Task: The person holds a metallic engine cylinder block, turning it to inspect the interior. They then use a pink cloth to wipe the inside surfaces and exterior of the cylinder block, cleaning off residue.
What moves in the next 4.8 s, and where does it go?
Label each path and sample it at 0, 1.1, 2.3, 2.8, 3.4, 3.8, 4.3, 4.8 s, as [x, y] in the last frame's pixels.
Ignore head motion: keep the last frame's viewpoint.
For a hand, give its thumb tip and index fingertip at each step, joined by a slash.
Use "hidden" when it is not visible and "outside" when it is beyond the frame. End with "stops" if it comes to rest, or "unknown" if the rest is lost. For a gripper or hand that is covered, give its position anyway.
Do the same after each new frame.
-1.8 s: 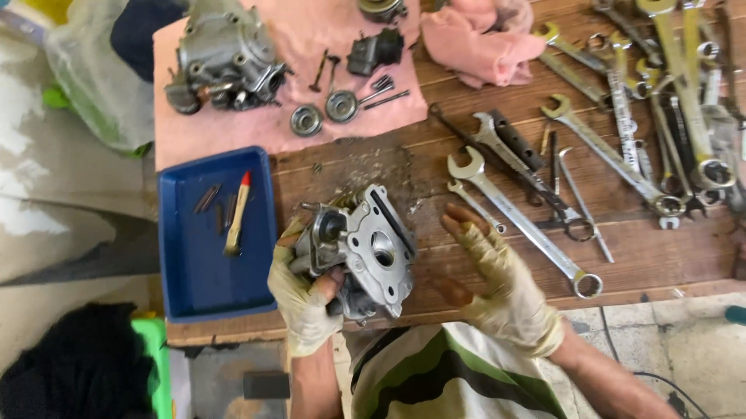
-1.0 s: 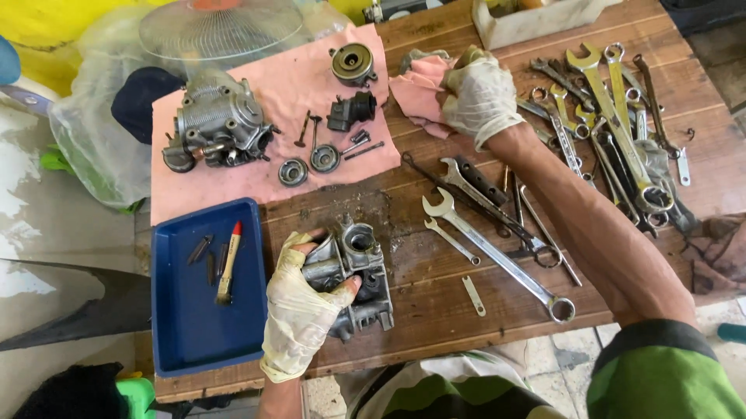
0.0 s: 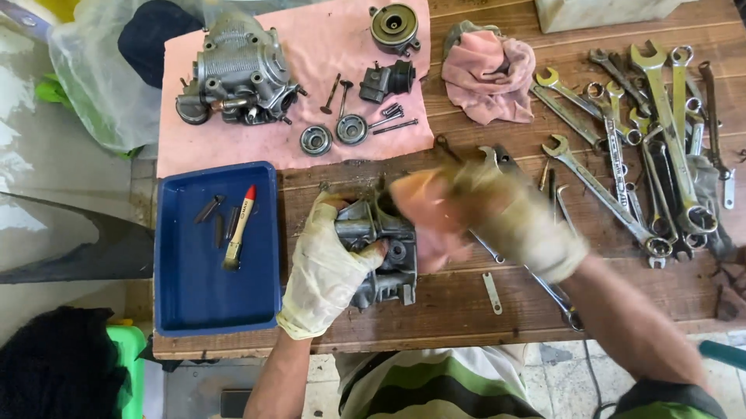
metal engine cylinder block: [377, 249] [393, 269] [388, 267] [391, 261] [383, 259] [375, 259] stops
small pink wiping cloth: [429, 215] [438, 213] [441, 262] [439, 253] [413, 274] [428, 288] [420, 279] [462, 290]
left hand: [389, 242]/[356, 204] [405, 280]/[380, 229] [401, 279]/[372, 230] [412, 278]/[374, 229] [375, 241]/[365, 240] [357, 230]/[348, 228] [381, 247]/[358, 240] [366, 242]/[353, 238]
right hand: [417, 205]/[409, 193] [454, 204]/[447, 213] [432, 247]/[432, 266] [437, 292]/[441, 268] [383, 319]/[382, 304] [464, 283]/[449, 278] [424, 317]/[393, 285] [492, 288]/[501, 267]

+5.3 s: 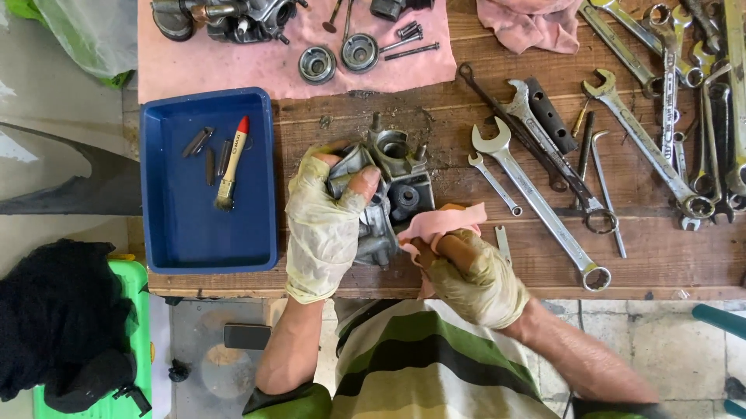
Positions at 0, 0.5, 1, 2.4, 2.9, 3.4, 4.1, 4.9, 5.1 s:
metal engine cylinder block: [381, 196] [394, 192] [376, 191] [357, 224] [366, 228] [357, 225] [344, 219] stops
small pink wiping cloth: [436, 228] [456, 226] [432, 232] [414, 220] [447, 239] [444, 229] [408, 206] [405, 211] [436, 220]
left hand: [376, 170]/[353, 158] [391, 163]/[357, 158] [363, 164]/[338, 164] [340, 242]/[316, 215] [344, 243]/[318, 213] [331, 241]/[310, 214] [318, 234]/[302, 210] [324, 228]/[305, 215] [323, 229]/[304, 217]
right hand: [433, 270]/[413, 262] [443, 243]/[443, 231] [424, 244]/[438, 227] [434, 246]/[409, 240] [447, 215]/[442, 219] [474, 216]/[470, 213] [417, 227]/[413, 228] [419, 234]/[410, 216] [434, 229]/[423, 205]

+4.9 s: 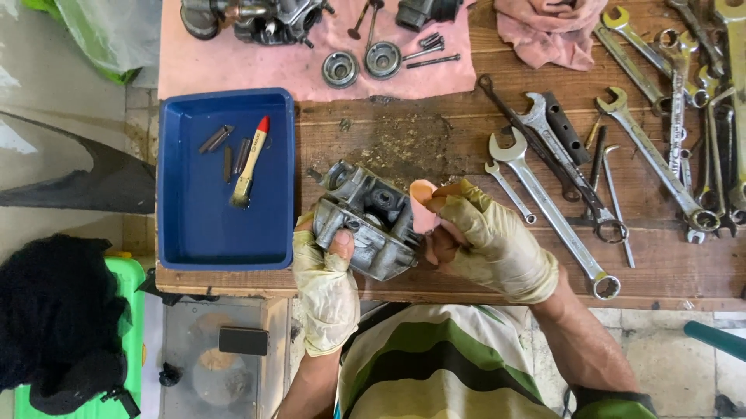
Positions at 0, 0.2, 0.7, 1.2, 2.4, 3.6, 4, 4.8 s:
metal engine cylinder block: [366, 219] [371, 219] [368, 220] [373, 222] [397, 225] [407, 229] [422, 239] [421, 238]
small pink wiping cloth: [425, 212] [457, 222] [435, 211] [426, 203] [458, 210] [455, 214] [462, 183] [477, 193]
left hand: [347, 225]/[327, 212] [346, 226]/[326, 214] [353, 226]/[334, 213] [369, 229]/[342, 207] [389, 244]/[361, 215] [407, 245]/[377, 221] [415, 266]/[397, 241] [422, 268]/[402, 242]
right hand: [439, 235]/[432, 216] [454, 230]/[445, 206] [448, 230]/[443, 208] [429, 216]/[414, 215] [467, 214]/[466, 216] [477, 194]/[461, 202] [495, 190]/[475, 169] [506, 161]/[508, 158]

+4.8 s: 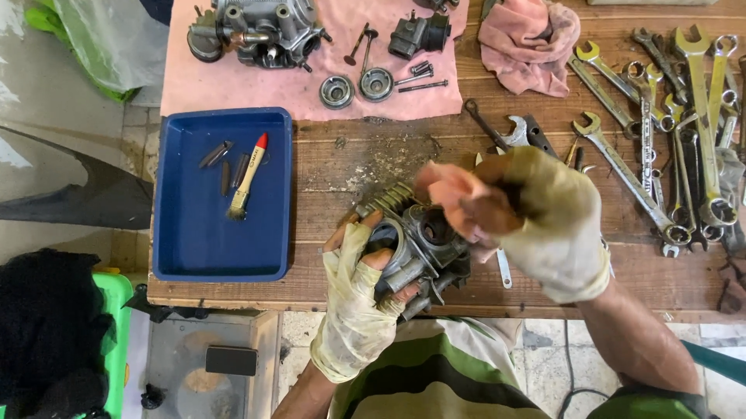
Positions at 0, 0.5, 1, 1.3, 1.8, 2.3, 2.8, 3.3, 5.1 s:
metal engine cylinder block: [410, 248] [395, 251] [414, 248] [404, 247] [412, 246] [409, 246] [408, 250] [409, 249] [413, 245]
small pink wiping cloth: [460, 204] [415, 208] [479, 223] [447, 218] [477, 229] [468, 234] [448, 241] [471, 237] [488, 236]
right hand: [486, 175]/[487, 172] [445, 248]/[417, 228] [493, 229]/[497, 213] [454, 246]/[433, 235] [479, 252]/[458, 243] [467, 254]/[453, 237] [448, 254]/[446, 241] [476, 259]/[450, 243] [456, 262]/[463, 265]

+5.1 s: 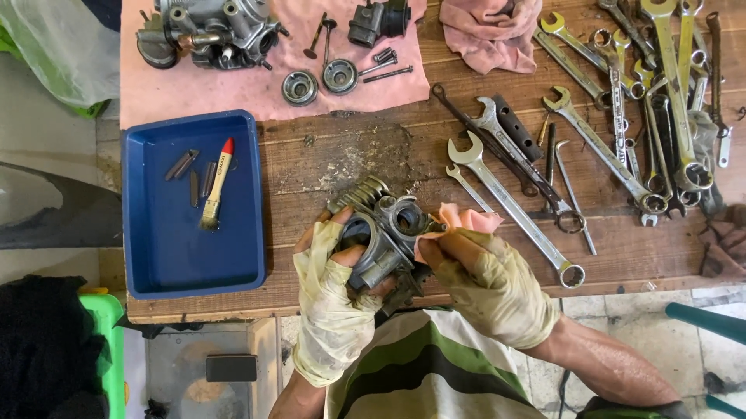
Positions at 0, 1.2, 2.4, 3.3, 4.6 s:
small pink wiping cloth: [459, 225] [458, 241] [464, 239] [425, 247] [465, 239]
left hand: [387, 267]/[366, 245] [389, 269]/[369, 247] [398, 278]/[368, 258] [387, 272]/[358, 256] [378, 261]/[355, 234]
right hand: [429, 254]/[437, 257] [430, 273]/[425, 261] [439, 283]/[416, 255] [410, 265]/[407, 250] [493, 235]/[490, 239]

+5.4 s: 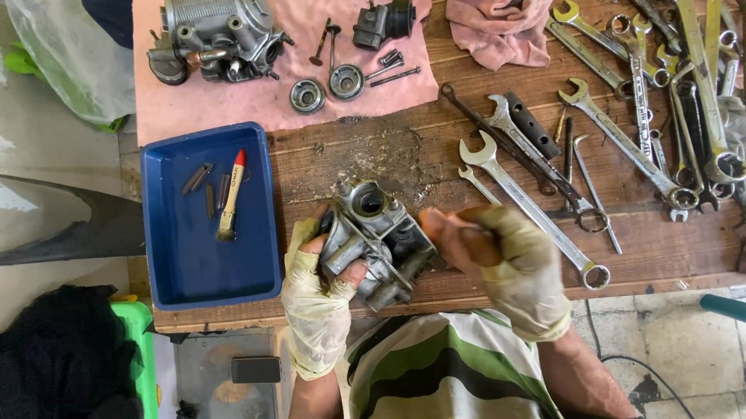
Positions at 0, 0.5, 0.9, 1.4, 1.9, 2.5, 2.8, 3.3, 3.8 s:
metal engine cylinder block: [373, 242] [369, 241] [375, 242] [378, 244] [375, 241] [356, 239] [353, 241] [350, 245] [363, 247]
small pink wiping cloth: [449, 239] [423, 219] [424, 231] [447, 230] [436, 242] [435, 239] [433, 232] [392, 223] [396, 217]
left hand: [363, 262]/[337, 234] [368, 264]/[341, 239] [375, 262]/[348, 236] [377, 262]/[348, 235] [374, 262]/[347, 234] [344, 248]/[330, 228] [341, 244]/[327, 219] [325, 247]/[316, 225] [335, 251]/[330, 237]
right hand: [466, 223]/[470, 214] [423, 296]/[406, 260] [428, 273]/[412, 272] [436, 274]/[408, 248] [467, 285]/[437, 250] [446, 254]/[436, 229] [408, 258]/[400, 248] [404, 244]/[406, 212] [385, 219]/[381, 204]

